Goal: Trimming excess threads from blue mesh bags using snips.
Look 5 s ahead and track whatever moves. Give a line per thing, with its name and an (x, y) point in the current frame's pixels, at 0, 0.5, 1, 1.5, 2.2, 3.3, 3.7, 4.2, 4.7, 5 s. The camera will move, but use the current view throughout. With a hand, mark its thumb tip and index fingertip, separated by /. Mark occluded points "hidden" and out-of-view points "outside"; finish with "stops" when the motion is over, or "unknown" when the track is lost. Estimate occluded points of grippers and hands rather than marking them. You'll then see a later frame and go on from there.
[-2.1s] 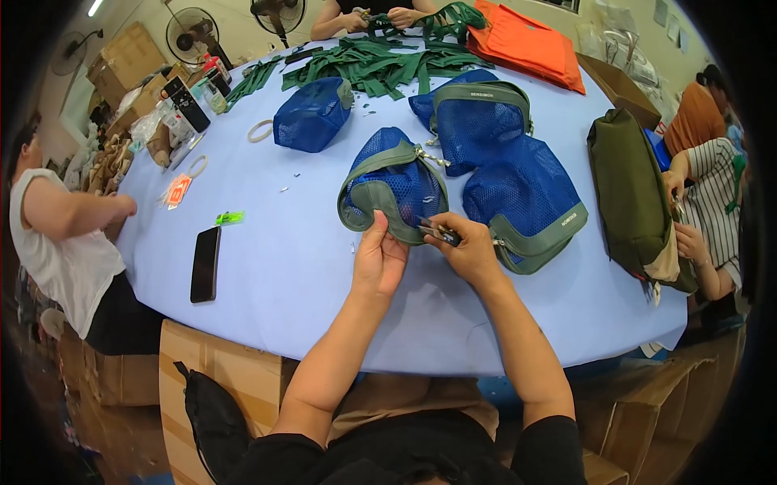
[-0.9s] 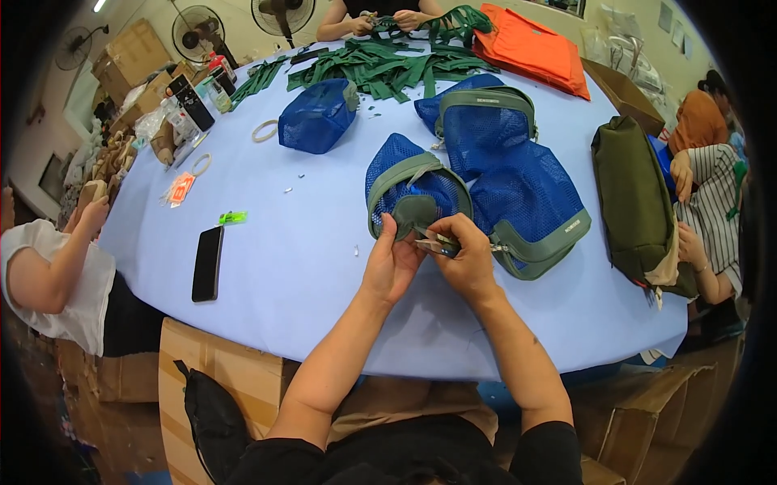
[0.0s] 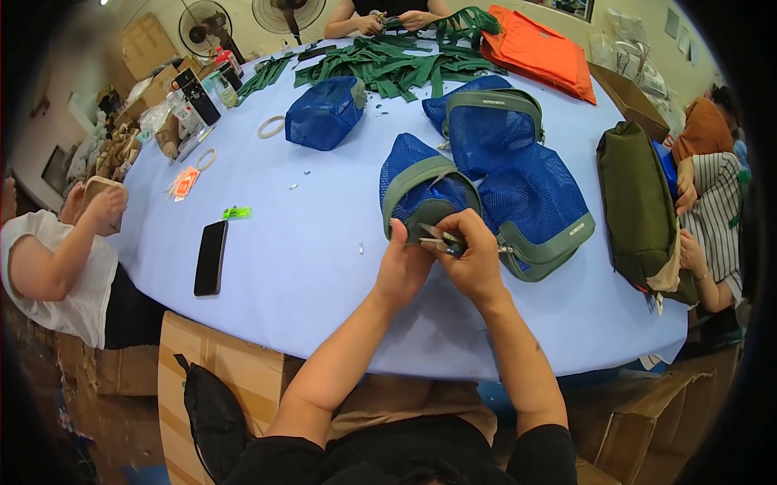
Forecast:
blue mesh bag with green trim: (426, 186) (387, 193) (412, 194) (413, 202) (407, 199) (413, 205) (392, 229) (423, 304) (413, 327) (406, 329)
metal thread snips: (442, 240) (504, 215) (506, 201) (491, 209) (526, 213) (520, 229) (456, 320) (507, 231) (471, 228) (467, 224)
left hand: (385, 217)/(439, 207) (328, 216)/(375, 184) (366, 208)/(382, 190) (403, 221)/(402, 213) (337, 206)/(330, 180) (359, 206)/(352, 200) (345, 214)/(343, 212) (388, 241)/(382, 229) (378, 277)/(376, 269) (393, 313)/(400, 290)
right hand: (439, 241)/(445, 232) (477, 220)/(478, 223) (485, 202)/(490, 193) (468, 212)/(485, 199) (490, 224)/(499, 219) (481, 235)/(497, 223) (434, 323)/(439, 314) (499, 240)/(487, 206) (431, 244)/(428, 232) (430, 238)/(423, 228)

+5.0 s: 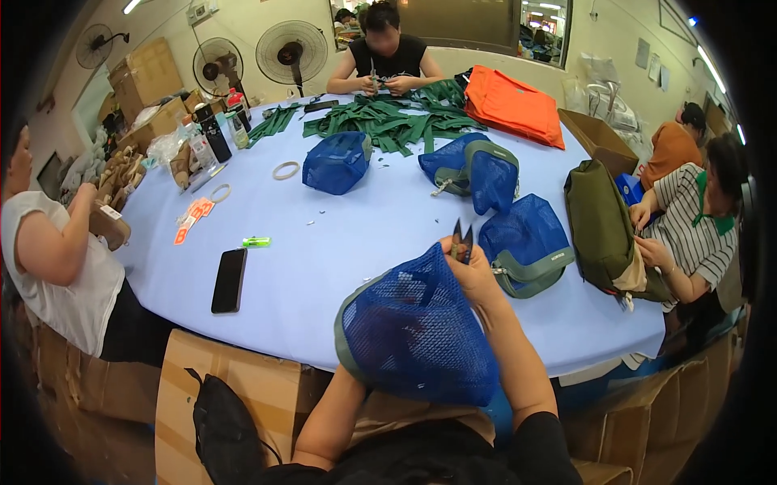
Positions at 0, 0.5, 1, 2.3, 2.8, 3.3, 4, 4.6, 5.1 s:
blue mesh bag with green trim: (418, 330) (362, 307) (354, 291) (366, 289) (390, 276) (388, 277) (387, 276) stops
metal thread snips: (461, 244) (454, 264) (448, 283) (435, 239) (452, 235) (448, 240) (447, 238) (441, 245) (439, 240)
left hand: (405, 319)/(410, 301) (394, 301)/(385, 267) (387, 288)/(386, 245) (412, 291)/(407, 263) (422, 273)/(429, 248) (434, 275)/(431, 251) (432, 278)/(429, 251) (425, 275)/(427, 253) (418, 275)/(420, 252)
right hand: (435, 255)/(429, 249) (448, 260)/(421, 260) (426, 292)/(428, 291) (425, 244)/(421, 226) (442, 237)/(438, 226) (438, 240)/(436, 232) stops

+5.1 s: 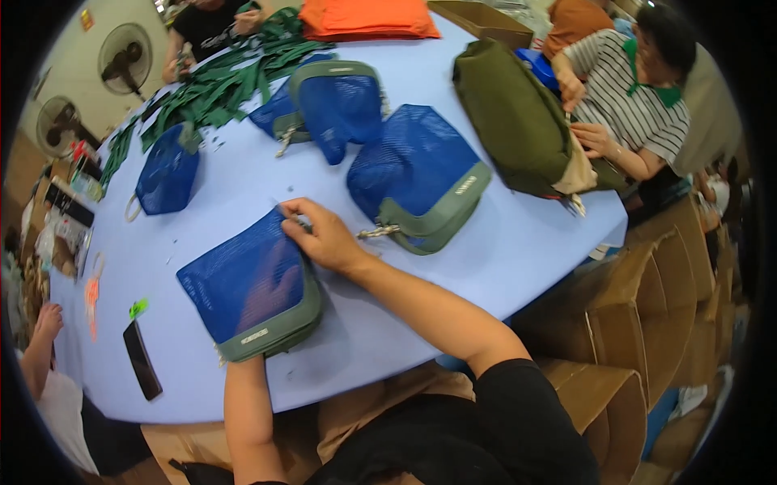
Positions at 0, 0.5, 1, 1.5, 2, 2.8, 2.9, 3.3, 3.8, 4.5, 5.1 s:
blue mesh bag with green trim: (251, 289) (242, 291) (247, 290) (245, 285) (266, 228) (259, 203) (259, 202) (255, 193) (254, 201) (210, 234) (190, 234)
metal thread snips: (295, 218) (277, 219) (275, 219) (276, 219) (331, 190) (337, 176) (337, 175) (326, 184) (324, 192) (336, 183) (307, 191)
left hand: (291, 271)/(282, 240) (274, 268)/(269, 241) (274, 269)/(267, 242) (286, 258)/(281, 233) (262, 302)/(262, 278) (258, 234)/(255, 213) (244, 226)/(251, 207) (210, 229)/(246, 200) (211, 235)/(253, 199) (287, 286)/(266, 242) (244, 288)/(229, 253)
right hand: (285, 225)/(284, 211) (273, 229)/(274, 213) (273, 228)/(274, 212) (267, 228)/(272, 212) (292, 187)/(301, 184) (304, 187)/(313, 172) (302, 188)/(320, 165) (296, 204)/(317, 172) (298, 201)/(313, 176) (314, 187)/(316, 167) (291, 192)/(297, 169)

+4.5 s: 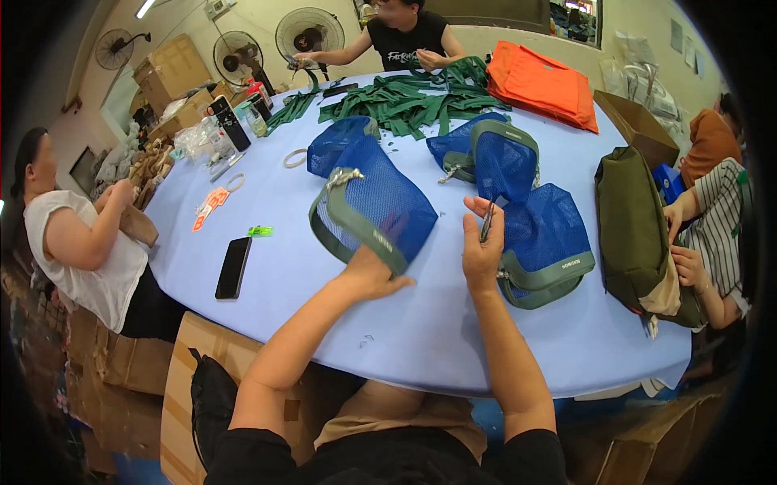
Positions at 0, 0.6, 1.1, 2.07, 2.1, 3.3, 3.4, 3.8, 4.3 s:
blue mesh bag with green trim: (370, 209) (357, 199) (385, 221) (401, 205) (399, 203) (412, 200) (418, 199) (407, 199) (403, 204)
metal thread snips: (487, 221) (462, 216) (475, 217) (423, 236) (424, 236) (449, 218) (453, 220) (436, 221) (460, 227)
left hand: (407, 279)/(410, 239) (375, 261)/(378, 230) (364, 264)/(372, 232) (378, 217)/(379, 200) (376, 213)/(378, 198) (407, 208)/(398, 203) (406, 219)/(398, 202) (402, 244)/(386, 204) (399, 229)/(400, 213)
right hand: (470, 215)/(477, 202) (451, 211)/(462, 196) (464, 212)/(479, 183) (410, 245)/(423, 209) (409, 245)/(423, 208) (433, 217)/(438, 219) (437, 215)/(441, 218) (424, 223)/(431, 222) (435, 226)/(439, 227)

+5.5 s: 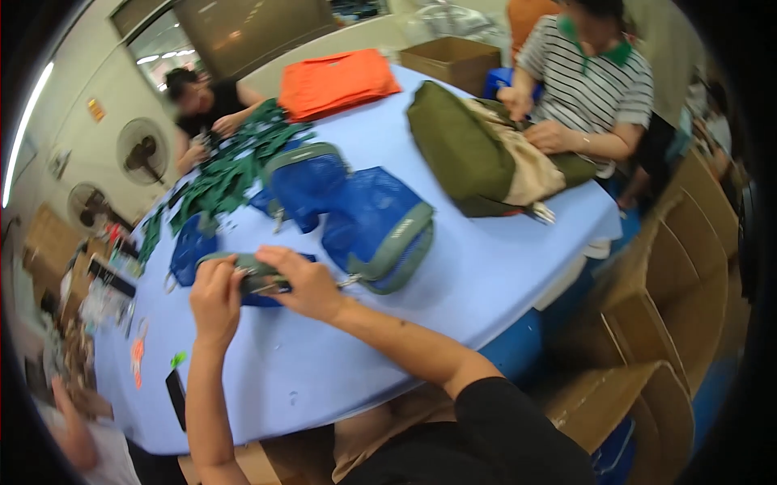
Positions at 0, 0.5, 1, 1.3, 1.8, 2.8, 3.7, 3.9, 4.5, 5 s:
blue mesh bag with green trim: (253, 278) (252, 289) (239, 283) (251, 265) (266, 263) (274, 265) (276, 269) (282, 270) (279, 279) (278, 283)
metal thread snips: (271, 285) (269, 285) (270, 277) (270, 281) (311, 252) (325, 230) (319, 231) (321, 239) (320, 247) (320, 240)
left hand: (238, 272)/(234, 273) (230, 270)/(226, 273) (199, 283)/(197, 283) (235, 287)/(225, 288) (199, 285)/(199, 285) (251, 311)/(214, 271) (216, 298)/(228, 287) (218, 303)/(232, 289) (211, 313)/(227, 297) (206, 311)/(221, 301)
right hand: (269, 291)/(263, 254) (274, 288)/(266, 254) (274, 283)/(268, 249) (280, 282)/(269, 257) (293, 258)/(290, 246) (298, 248)/(296, 244) (302, 251)/(307, 231) (302, 261)/(309, 231) (305, 269)/(311, 250) (304, 261)/(311, 248)

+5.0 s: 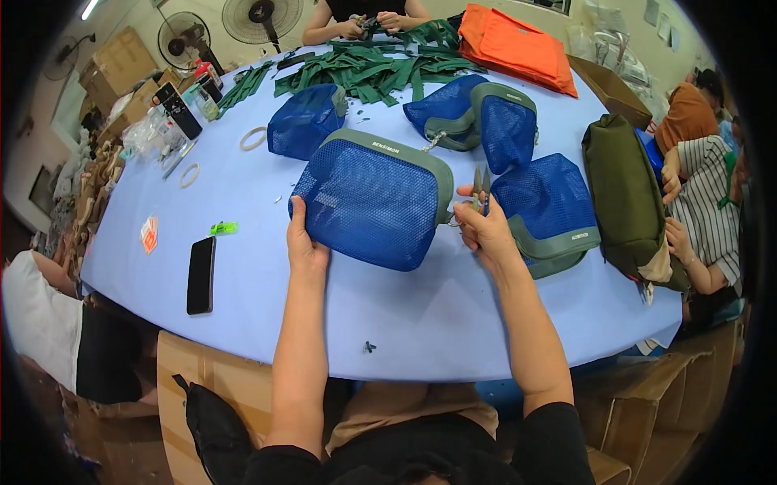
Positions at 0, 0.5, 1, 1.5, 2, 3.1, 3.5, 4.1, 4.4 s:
blue mesh bag with green trim: (371, 200) (379, 192) (406, 183) (587, 282) outside hidden hidden hidden hidden
blue mesh bag with green trim: (546, 215) (546, 215) (546, 215) (546, 215) (546, 215) (546, 215) (546, 215) (525, 219) (516, 215)
metal thread snips: (481, 192) (483, 193) (498, 182) (679, 316) hidden (624, 400) (629, 395) (580, 249) (534, 303)
left hand: (295, 196)/(314, 191) (294, 199)/(319, 186) (315, 198)/(342, 182) (336, 195)/(367, 182) (324, 187)/(355, 180) (468, 301)/(480, 277) (514, 453)/(530, 441) (487, 312)/(497, 313) (429, 254)/(477, 257)
right hand: (457, 204)/(461, 192) (454, 205)/(466, 193) (471, 194)/(484, 176) (659, 313)/(675, 286) unknown

